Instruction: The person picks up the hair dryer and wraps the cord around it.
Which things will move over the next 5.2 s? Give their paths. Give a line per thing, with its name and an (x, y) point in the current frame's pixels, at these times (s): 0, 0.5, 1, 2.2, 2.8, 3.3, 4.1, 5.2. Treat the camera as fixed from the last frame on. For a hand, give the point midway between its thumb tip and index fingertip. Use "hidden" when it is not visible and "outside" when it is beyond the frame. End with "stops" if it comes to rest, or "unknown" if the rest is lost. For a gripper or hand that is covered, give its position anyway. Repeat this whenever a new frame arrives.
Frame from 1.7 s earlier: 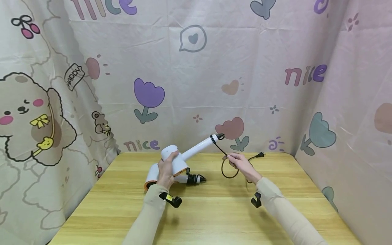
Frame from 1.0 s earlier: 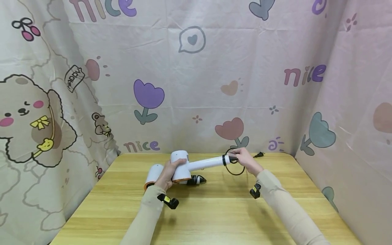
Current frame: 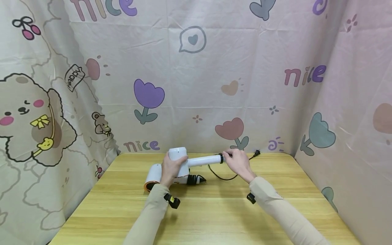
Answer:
white hair dryer with black cord: (192, 163) (185, 159) (183, 156) (193, 169) (188, 165) (185, 163) (183, 161) (190, 172)
left hand: (176, 155) (171, 152) (166, 154) (179, 163) (173, 159) (170, 157) (167, 157) (177, 164)
right hand: (219, 155) (220, 160) (218, 164) (219, 155) (214, 158) (213, 157) (213, 165) (220, 166)

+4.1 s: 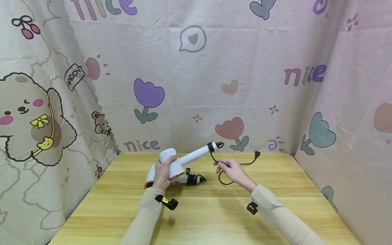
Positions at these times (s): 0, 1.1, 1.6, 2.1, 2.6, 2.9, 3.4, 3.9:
white hair dryer with black cord: (183, 161) (191, 171) (192, 173) (190, 172) (182, 160) (180, 157) (182, 157) (184, 158)
left hand: (167, 156) (177, 164) (178, 163) (176, 163) (165, 155) (162, 154) (164, 156) (168, 157)
right hand: (213, 165) (220, 165) (216, 165) (213, 166) (212, 161) (213, 162) (216, 169) (222, 173)

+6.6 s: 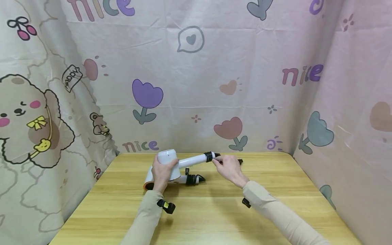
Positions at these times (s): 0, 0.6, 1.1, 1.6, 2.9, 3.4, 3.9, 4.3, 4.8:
white hair dryer with black cord: (182, 163) (181, 164) (182, 162) (186, 162) (189, 169) (186, 164) (183, 160) (182, 161) (180, 157)
left hand: (166, 158) (165, 159) (164, 160) (171, 162) (175, 163) (169, 158) (164, 156) stops
right hand: (209, 162) (207, 168) (211, 171) (215, 168) (213, 147) (210, 152) (209, 158) (209, 161) (211, 159)

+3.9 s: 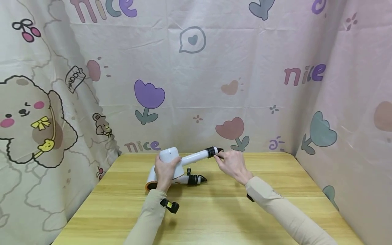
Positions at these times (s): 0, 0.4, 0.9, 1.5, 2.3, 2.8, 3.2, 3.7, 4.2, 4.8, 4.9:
white hair dryer with black cord: (184, 161) (184, 161) (182, 157) (180, 154) (193, 165) (194, 171) (194, 173) (190, 169) (186, 160) (185, 157) (185, 157)
left hand: (166, 156) (167, 156) (165, 156) (164, 156) (180, 163) (180, 163) (179, 163) (174, 160) (168, 154) stops
right hand: (211, 158) (211, 162) (213, 159) (219, 164) (229, 154) (223, 145) (219, 144) (217, 150) (215, 156) (214, 165) (213, 167)

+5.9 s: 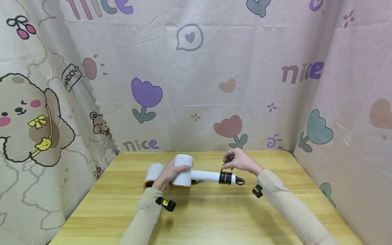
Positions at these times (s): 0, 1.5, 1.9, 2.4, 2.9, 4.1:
white hair dryer with black cord: (196, 175) (203, 169) (211, 174) (223, 185) (225, 187) hidden
left hand: (183, 164) (187, 161) (194, 167) (206, 182) (209, 185) unknown
right hand: (219, 167) (217, 168) (225, 172) (235, 181) (236, 183) unknown

